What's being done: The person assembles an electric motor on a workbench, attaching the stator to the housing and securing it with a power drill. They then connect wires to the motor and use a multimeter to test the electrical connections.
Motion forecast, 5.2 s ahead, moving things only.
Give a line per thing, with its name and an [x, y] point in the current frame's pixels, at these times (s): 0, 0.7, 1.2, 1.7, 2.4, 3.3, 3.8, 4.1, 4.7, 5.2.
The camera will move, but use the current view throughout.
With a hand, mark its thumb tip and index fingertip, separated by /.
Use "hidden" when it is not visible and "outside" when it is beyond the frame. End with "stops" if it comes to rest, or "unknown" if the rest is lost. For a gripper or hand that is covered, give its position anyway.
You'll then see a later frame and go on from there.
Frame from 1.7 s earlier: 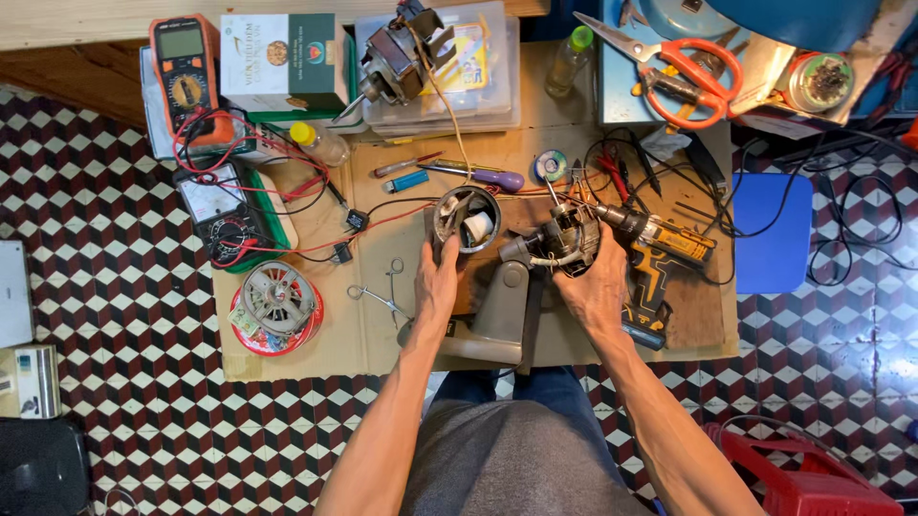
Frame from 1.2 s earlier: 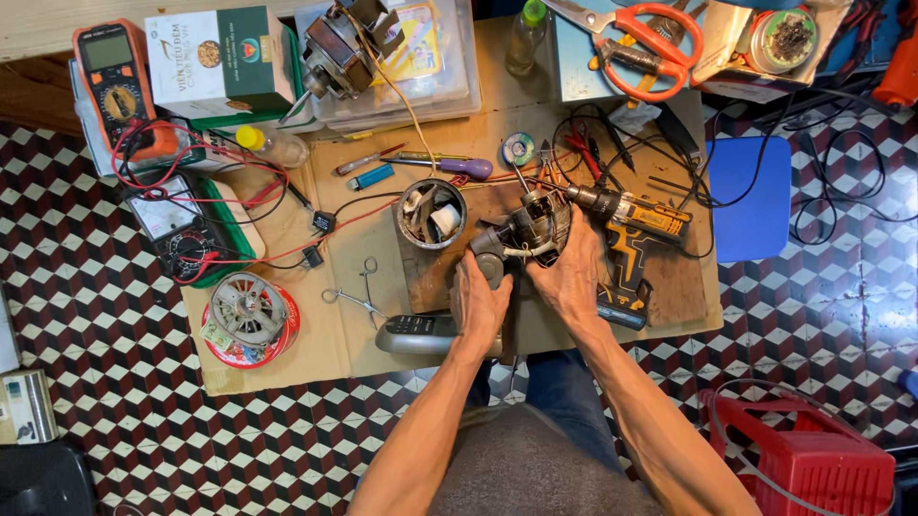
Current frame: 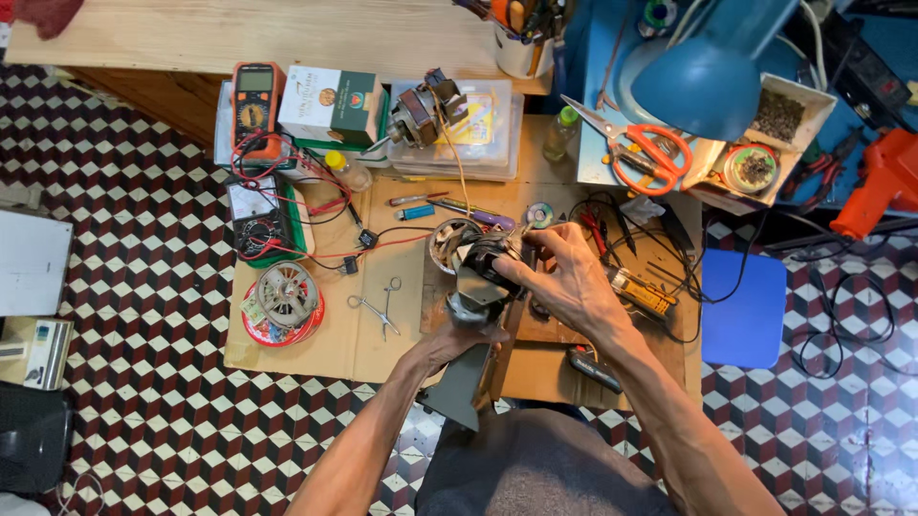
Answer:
metal fan motor with gearbox: [491, 268] [439, 200] [454, 201] [466, 202] [498, 211] [461, 235] [468, 245] stops
grey plastic fan base housing: [459, 376] [429, 341] [405, 324] [392, 301] [380, 256] [368, 294] [398, 305] [388, 315] [391, 307] [389, 320]
yellow and black cordless drill: [635, 301] [635, 301] [635, 301] [635, 301] [635, 301] [635, 301] [635, 301] [642, 307] [670, 333] [506, 486]
left hand: [506, 338]/[497, 331] [463, 296]/[465, 300] [449, 284]/[455, 288] [441, 270]/[428, 260] [467, 265]/[448, 216] [449, 304]/[434, 281] [476, 310]/[453, 276] [467, 323]/[437, 276] [448, 319]/[426, 279] [456, 318]/[452, 295]
right hand: [501, 267]/[522, 238] [459, 217]/[465, 203] [468, 214]/[477, 209] [478, 213]/[492, 211] [521, 229]/[530, 225] [496, 252]/[501, 247] [520, 274]/[533, 249] [623, 335]/[666, 339] [635, 358]/[672, 356] [484, 458]/[497, 444]

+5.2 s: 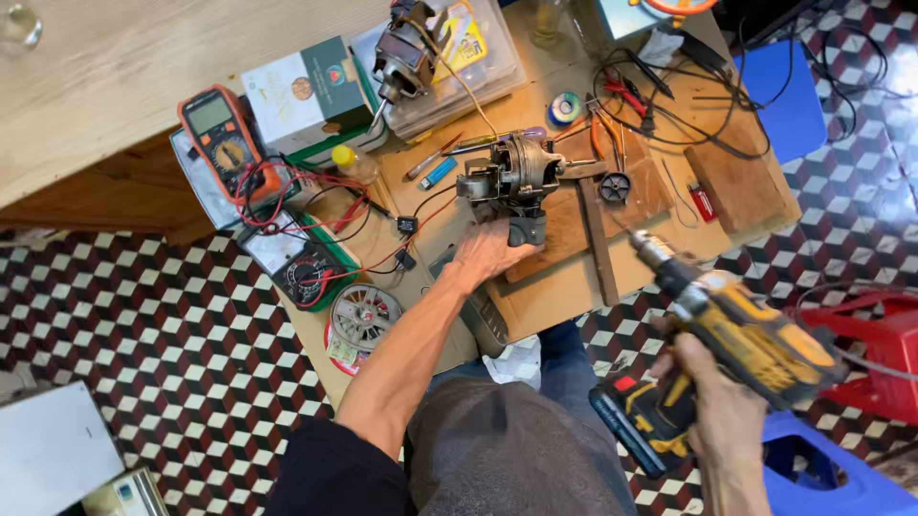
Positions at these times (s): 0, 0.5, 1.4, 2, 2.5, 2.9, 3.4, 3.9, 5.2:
grey plastic fan base housing: [470, 287] [472, 289] [469, 288] [468, 287] [468, 288] [470, 286] [468, 274] [461, 284] [465, 306]
yellow and black cordless drill: [739, 344] [604, 358] [593, 335] [550, 319] [545, 321] [551, 319] [760, 262] [704, 154] [704, 128]
left hand: [537, 248]/[515, 232] [541, 250]/[510, 234] [538, 247]/[513, 235] [516, 252]/[513, 239] [515, 256]/[513, 238] [531, 255]/[508, 234] [526, 247]/[502, 210] [489, 277]/[496, 279] [489, 256]/[497, 249]
right hand: [681, 339]/[680, 323] [566, 358]/[579, 355] [556, 339]/[563, 337] [530, 341]/[582, 286] [514, 333]/[569, 285] [517, 334]/[570, 288] [716, 260]/[719, 251] [701, 141]/[677, 152] [528, 194]/[513, 132]

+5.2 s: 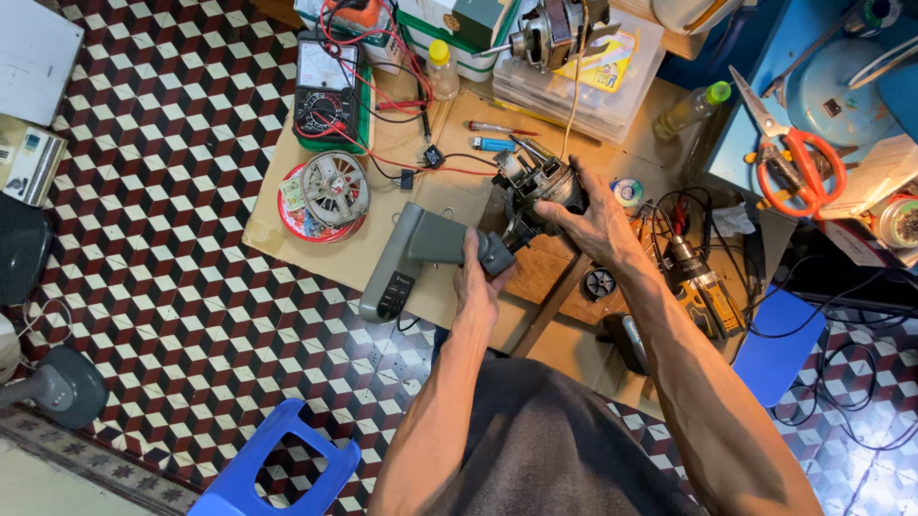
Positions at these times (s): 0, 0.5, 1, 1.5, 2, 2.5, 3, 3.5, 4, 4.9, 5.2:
grey plastic fan base housing: [419, 251] [423, 238] [434, 221] [449, 216] [451, 212] [447, 202] [437, 200] [435, 200] [432, 194] stops
small black pivot piece with metal link: [516, 234] [520, 236] [524, 239] [527, 241] [528, 244] [538, 245] [538, 243] [536, 245] [525, 238] stops
left hand: [471, 232]/[484, 236] [473, 234]/[491, 239] [481, 230]/[492, 239] [481, 224]/[488, 237] [479, 216]/[485, 232] [483, 216]/[491, 232] [476, 199]/[493, 222] [457, 192]/[493, 219] [511, 236]/[512, 227] [542, 243]/[524, 227] [541, 247]/[524, 228]
right hand: [540, 211]/[578, 158] [545, 214]/[582, 161] [549, 212]/[582, 161] [550, 213]/[581, 161] [548, 216]/[585, 163] [555, 215]/[595, 171] [563, 213]/[597, 174] [610, 223]/[633, 194] [590, 306]/[592, 291] [598, 251]/[608, 234] [553, 212]/[588, 163]

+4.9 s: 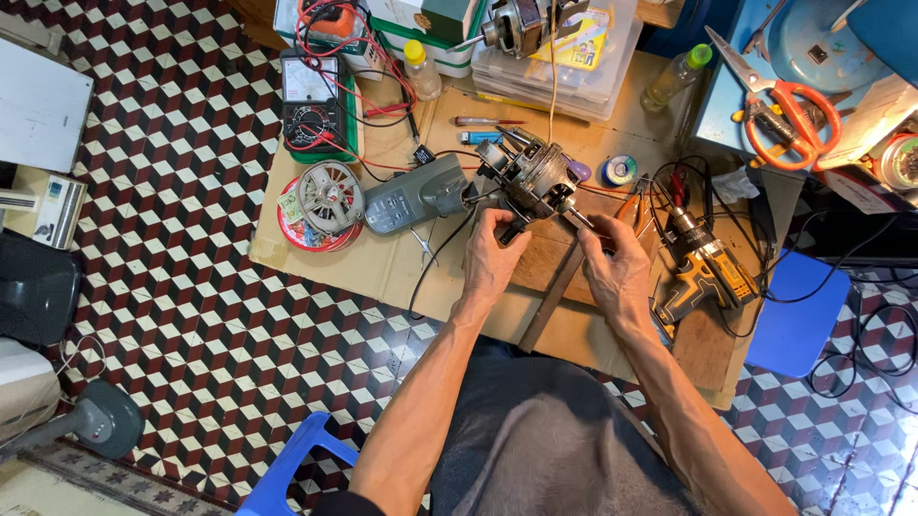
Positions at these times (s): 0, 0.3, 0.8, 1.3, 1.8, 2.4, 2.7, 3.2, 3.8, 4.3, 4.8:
small black pivot piece with metal link: [512, 229] [514, 230] [511, 230] [509, 232] [509, 231] [490, 247] [493, 249] [490, 248] [468, 270] [514, 283] [674, 271]
left hand: [529, 233]/[510, 219] [529, 237]/[510, 219] [527, 236]/[508, 220] [523, 238]/[506, 222] [523, 237]/[509, 224] [505, 255]/[488, 238] [502, 258]/[489, 242] [499, 257]/[486, 241] [480, 277]/[466, 260] [529, 297]/[517, 270] [681, 290]/[688, 229]
right hand: [583, 233]/[593, 215] [532, 199]/[562, 147] [527, 200]/[553, 146] [524, 202]/[551, 147] [526, 204]/[552, 148] [525, 198]/[554, 146] [524, 199]/[553, 146] [525, 200]/[552, 148] [531, 201]/[560, 146] [579, 257]/[579, 239] [707, 288]/[709, 262]

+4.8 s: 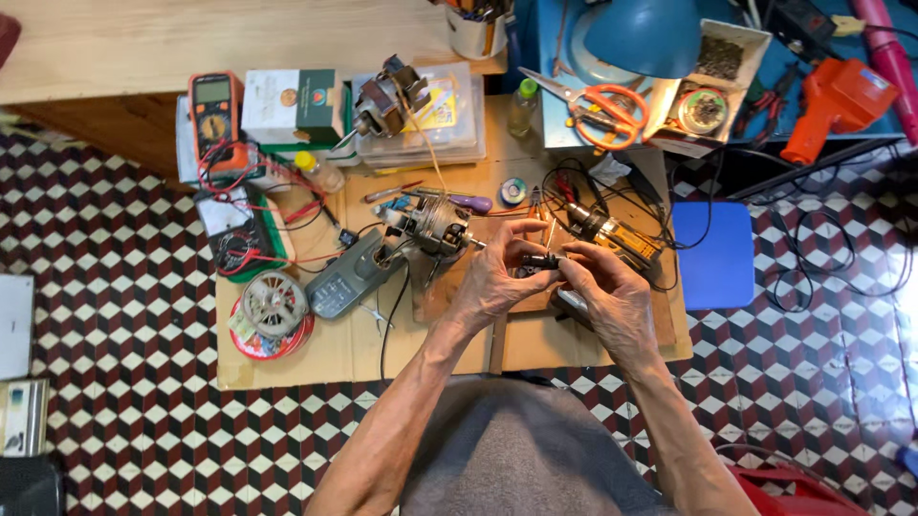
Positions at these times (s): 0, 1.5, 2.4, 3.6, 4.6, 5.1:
small black pivot piece with metal link: [544, 262] [552, 219] [559, 215] [594, 205] stops
crumpled white tissue: [610, 171] hidden [625, 189] [615, 184] [635, 198] [613, 186]
left hand: [554, 275]/[542, 227] [551, 226]/[546, 221] [545, 216]/[557, 212] [586, 205]/[586, 190] [579, 199]/[580, 195] [574, 198]/[577, 199]
right hand: [568, 266]/[565, 246] [622, 220]/[615, 215] [616, 194]/[621, 198] [612, 191]/[603, 188] [644, 193]/[625, 196] [614, 199]/[594, 195]

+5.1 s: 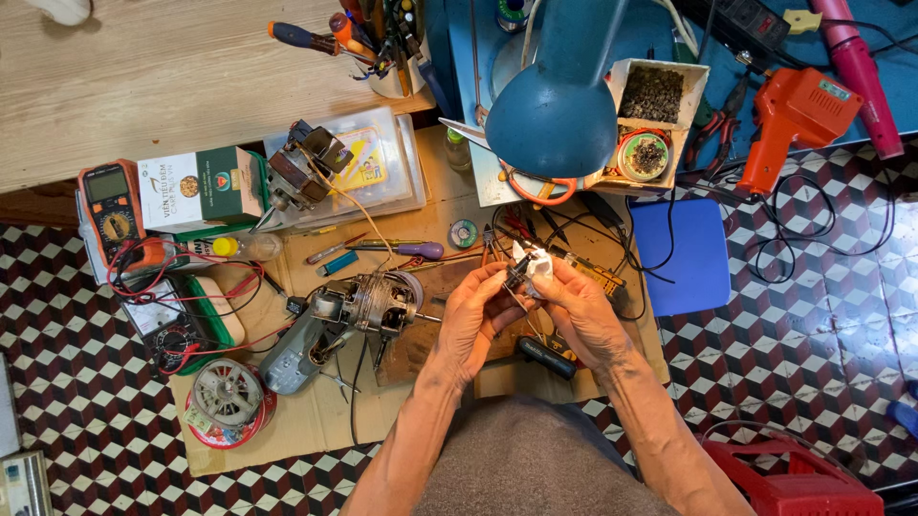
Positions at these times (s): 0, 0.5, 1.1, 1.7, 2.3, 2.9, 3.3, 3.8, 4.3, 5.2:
small black pivot piece with metal link: [518, 272] [526, 274] [521, 265] [531, 263] [522, 265] [507, 260] [461, 265] [447, 294] [506, 357] [695, 441]
crumpled white tissue: [535, 265] [550, 269] [547, 260] [557, 256] [553, 251] [524, 264] [531, 270] [515, 271] [532, 255] [532, 255]
left hand: [498, 275]/[506, 268] [510, 274]/[507, 261] [495, 268]/[505, 262] [519, 271]/[511, 256] [503, 276]/[494, 250] [492, 274]/[480, 254] [446, 280]/[449, 255] [436, 309]/[441, 290] [489, 360]/[501, 350] [687, 443]/[679, 428]
right hand: [540, 276]/[523, 264] [556, 275]/[539, 261] [562, 253]/[533, 243] [555, 253]/[538, 247] [551, 240]/[530, 244] [518, 270]/[528, 240] [532, 276]/[530, 268] [542, 305]/[523, 289] [528, 396]/[528, 375] [730, 470]/[718, 449]

